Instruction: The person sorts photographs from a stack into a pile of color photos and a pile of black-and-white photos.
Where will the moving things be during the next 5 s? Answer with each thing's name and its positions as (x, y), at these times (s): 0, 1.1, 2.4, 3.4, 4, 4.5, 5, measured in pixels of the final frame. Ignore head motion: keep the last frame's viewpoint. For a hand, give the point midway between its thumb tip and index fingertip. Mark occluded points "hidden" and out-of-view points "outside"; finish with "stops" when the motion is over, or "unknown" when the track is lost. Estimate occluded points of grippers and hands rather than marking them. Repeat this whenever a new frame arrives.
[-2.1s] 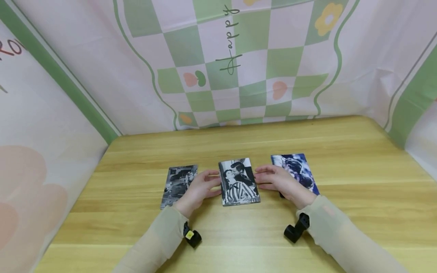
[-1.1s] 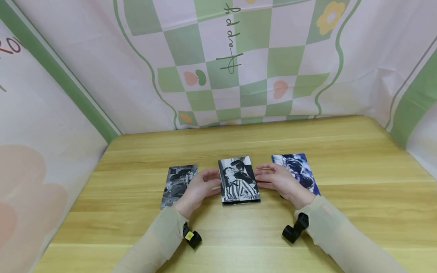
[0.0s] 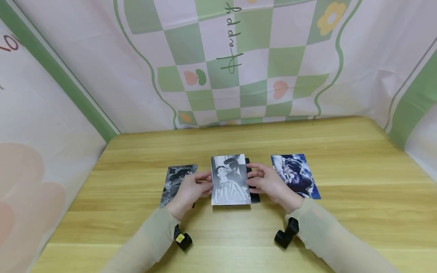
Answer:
black-and-white photo of a couple, one in a striped top: (230, 180) (195, 181) (179, 185) stops
left hand: (222, 179) (189, 182) (174, 185) (174, 186) (173, 186) (177, 182) (186, 181)
right hand: (255, 173) (221, 173) (203, 179) (203, 179) (202, 179) (204, 175) (209, 172)

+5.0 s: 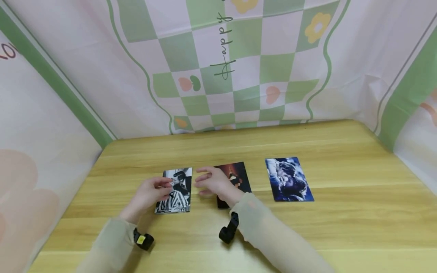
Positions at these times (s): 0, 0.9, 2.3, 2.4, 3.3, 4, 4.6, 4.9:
left hand: (182, 186) (206, 183) (223, 178) stops
right hand: (204, 176) (229, 173) (257, 171) (257, 171) unknown

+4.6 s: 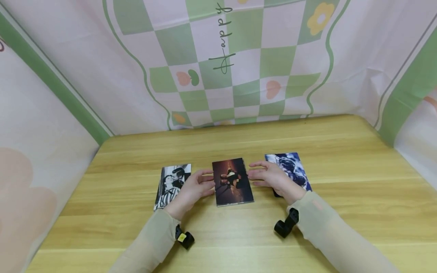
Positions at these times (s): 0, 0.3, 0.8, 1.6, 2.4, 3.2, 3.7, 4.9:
dark red and orange color photo: (232, 181) (231, 180) (231, 179) (232, 179) (242, 179) (266, 174) (280, 173) (290, 175)
left hand: (223, 177) (222, 177) (222, 176) (222, 177) (233, 176) (256, 170) (270, 169) (281, 174)
right hand: (258, 169) (259, 168) (257, 169) (256, 168) (266, 167) (291, 163) (303, 163) (309, 167)

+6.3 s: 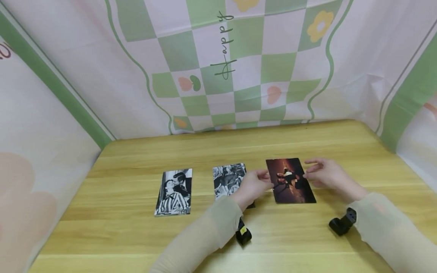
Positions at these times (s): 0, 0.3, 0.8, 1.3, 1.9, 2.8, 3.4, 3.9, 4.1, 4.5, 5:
left hand: (281, 178) (281, 176) (267, 170) (247, 167) (233, 173) (225, 176) (222, 178) stops
right hand: (313, 169) (309, 166) (296, 164) (282, 162) (270, 168) (260, 175) (258, 177) stops

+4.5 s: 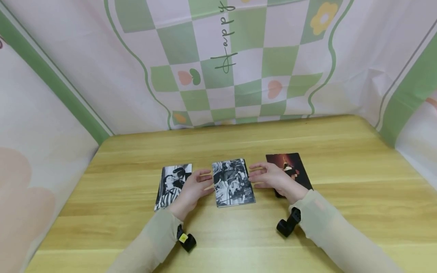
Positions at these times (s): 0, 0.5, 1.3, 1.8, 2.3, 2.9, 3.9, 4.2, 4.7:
black-and-white photo of a busy group scene: (233, 182) (233, 182) (233, 182) (232, 181) (233, 181) (232, 181) (224, 183) (216, 184) (201, 186)
left hand: (221, 176) (222, 176) (221, 176) (221, 177) (222, 179) (222, 178) (214, 179) (208, 180) (193, 183)
right hand: (258, 172) (258, 173) (259, 172) (257, 173) (257, 173) (256, 172) (248, 175) (241, 177) (227, 178)

